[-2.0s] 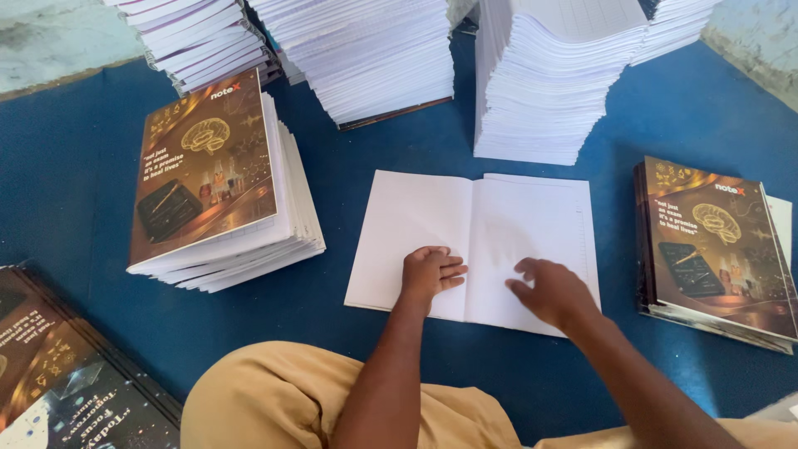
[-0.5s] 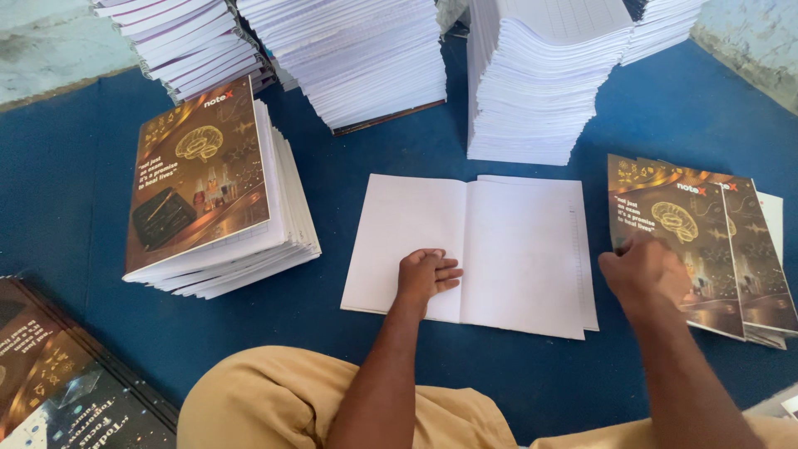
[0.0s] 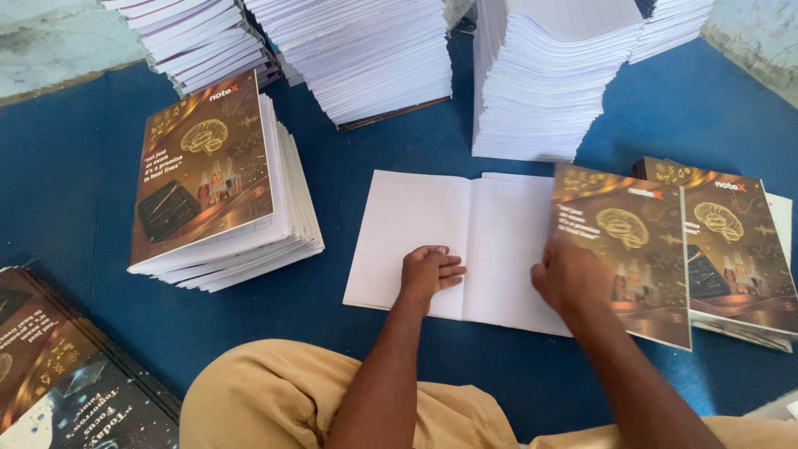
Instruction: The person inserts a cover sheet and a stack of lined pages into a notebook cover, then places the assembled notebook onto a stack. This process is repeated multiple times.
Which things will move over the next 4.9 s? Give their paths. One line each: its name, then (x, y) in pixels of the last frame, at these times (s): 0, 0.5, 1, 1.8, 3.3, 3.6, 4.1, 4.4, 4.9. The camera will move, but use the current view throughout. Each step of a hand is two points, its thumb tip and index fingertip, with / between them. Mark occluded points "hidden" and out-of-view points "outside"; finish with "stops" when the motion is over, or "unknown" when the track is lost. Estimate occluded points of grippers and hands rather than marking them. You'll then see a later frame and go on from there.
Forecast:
brown printed notebook cover: (621, 253) (554, 248) (536, 252) (531, 252) (546, 243) (556, 236) (543, 228) (530, 233) (520, 248)
left hand: (442, 251)/(448, 251) (440, 248)/(445, 248) (475, 244)/(481, 248) (475, 261)/(479, 254) (483, 257)/(479, 242) (485, 252)/(477, 243) (487, 247)/(482, 247) (484, 242)/(486, 251) (477, 234)/(484, 251)
right hand: (540, 267)/(550, 269) (495, 271)/(503, 269) (471, 270)/(477, 264) (507, 256)/(511, 252) (599, 232)/(611, 218) (603, 216)/(607, 207) (577, 195)/(574, 198) (564, 184)/(543, 210) (497, 229)/(496, 230)

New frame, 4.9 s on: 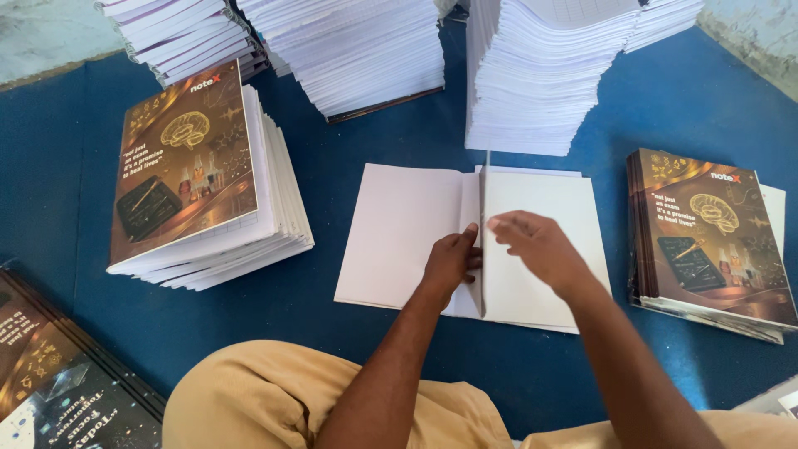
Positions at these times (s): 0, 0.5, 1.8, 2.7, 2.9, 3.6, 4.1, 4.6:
brown printed notebook cover: (517, 243) (500, 238) (491, 246) (494, 252) stops
left hand: (473, 228)/(480, 246) (455, 235)/(462, 228) (401, 227)/(394, 225) (403, 257)/(384, 227) (402, 259)/(384, 230) (406, 258)/(385, 229) stops
right hand: (493, 224)/(493, 224) (471, 246)/(495, 238) (457, 286)/(492, 252) (465, 293)/(494, 253) (466, 294)/(494, 253) (505, 181)/(534, 141) (538, 78)/outside (536, 58)/outside

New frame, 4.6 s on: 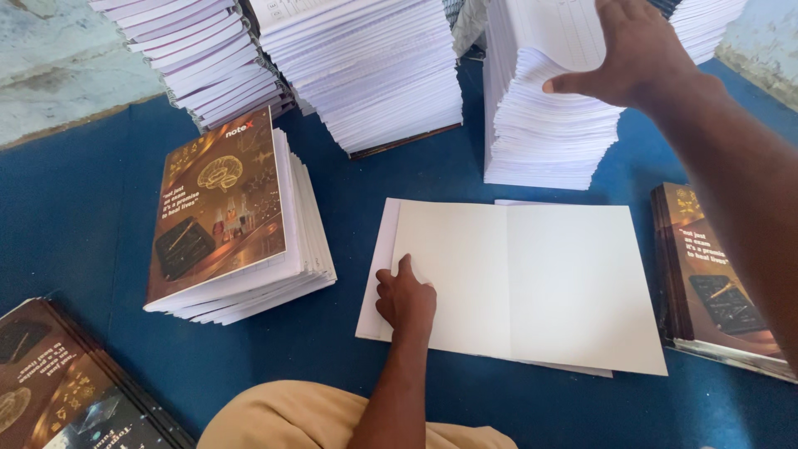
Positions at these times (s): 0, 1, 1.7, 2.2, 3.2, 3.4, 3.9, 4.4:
bundle of lined pages: (567, 27) (574, 31) (573, 32) (584, 25) (578, 28) (581, 33) (593, 44) (610, 111)
right hand: (553, 94)/outside (529, 90)/(555, 47) (510, 54)/(545, 49) (522, 59)/(544, 59) (565, 78)/(572, 89) (568, 85)/(571, 95) (576, 109)/(576, 110) (582, 196)/(578, 190)

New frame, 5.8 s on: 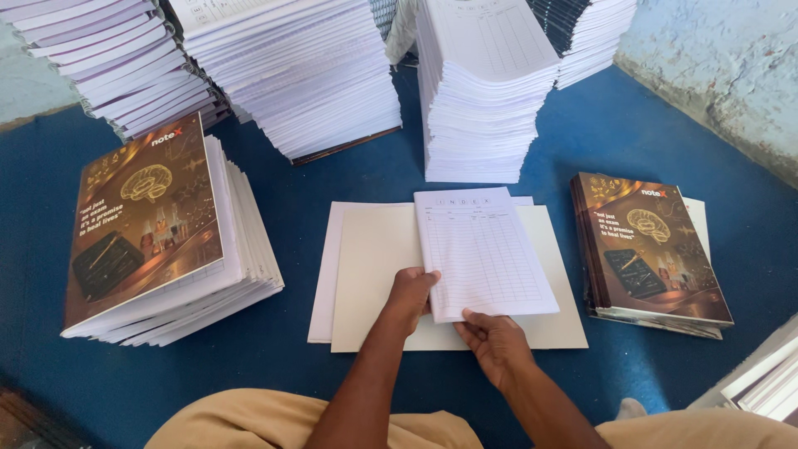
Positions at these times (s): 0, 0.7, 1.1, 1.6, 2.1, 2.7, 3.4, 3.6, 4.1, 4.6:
bundle of lined pages: (483, 253) (477, 255) (474, 257) (478, 251) (499, 251) (514, 254) (513, 259) (513, 258) (507, 258) (501, 264)
left hand: (437, 271)/(443, 276) (430, 277)/(433, 280) (425, 278)/(427, 282) (430, 276)/(430, 282) (385, 269)/(375, 258) (379, 276)/(334, 268) (347, 268)/(328, 266) (342, 267)/(326, 259) (339, 260)/(326, 254) (340, 254)/(325, 249)
right hand: (468, 310)/(470, 309) (521, 288)/(526, 296) (509, 276)/(511, 280) (511, 278)/(511, 268) (534, 283)/(532, 269) (553, 286)/(552, 273) (550, 288)/(547, 279) (549, 288)/(547, 276) (544, 288)/(544, 273) (537, 290)/(535, 276)

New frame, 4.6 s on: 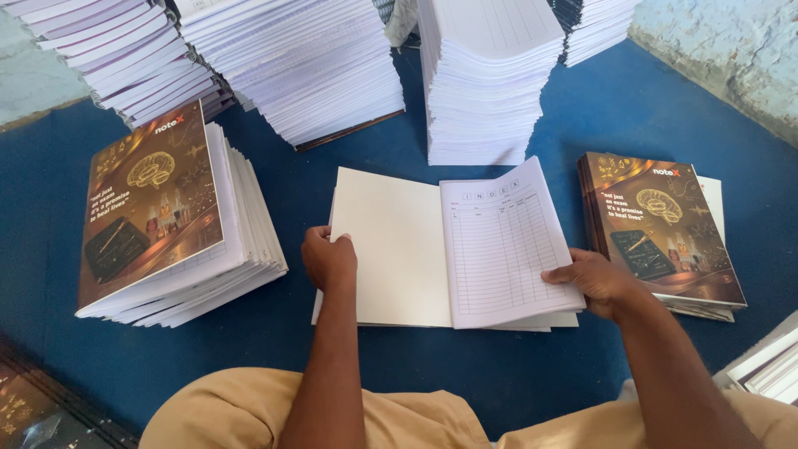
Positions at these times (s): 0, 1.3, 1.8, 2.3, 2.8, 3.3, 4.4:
brown printed notebook cover: (443, 253) (433, 237) (436, 235) (451, 228) (487, 231) (495, 233) (495, 233)
left hand: (346, 238)/(332, 233) (434, 240)/(432, 246) (432, 225)/(434, 239) (423, 228)/(445, 251) (433, 236)/(439, 253) (450, 276)/(442, 250) (465, 332)/(438, 251)
right hand: (543, 274)/(542, 261) (541, 271)/(540, 259) (538, 272)/(538, 261) (532, 279)/(532, 268) (531, 275)/(526, 274) stops

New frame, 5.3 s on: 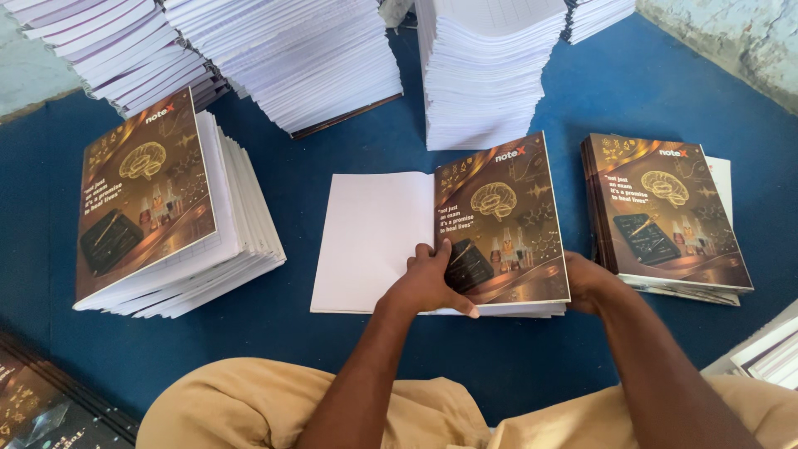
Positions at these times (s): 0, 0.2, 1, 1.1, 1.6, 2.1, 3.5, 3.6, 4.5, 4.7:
brown printed notebook cover: (499, 227) (499, 228) (495, 222) (491, 226) (485, 234) (485, 226) (484, 219) (482, 222) (450, 184) (428, 164)
left hand: (473, 322)/(442, 243) (481, 287)/(445, 244) (439, 239)/(447, 243) (443, 242)/(448, 244) (442, 247)/(445, 242) (442, 242)/(446, 236) (442, 234)/(442, 233) (445, 240)/(443, 231) (407, 207)/(406, 197) (384, 187)/(381, 177)
right hand: (534, 266)/(529, 265) (535, 269)/(535, 265) (526, 270)/(522, 272) (523, 273)/(514, 269) (541, 246)/(530, 256) (526, 236)/(533, 242) (529, 233)/(522, 227) (526, 235)/(519, 227) (540, 223)/(519, 238) (538, 225)/(524, 240)

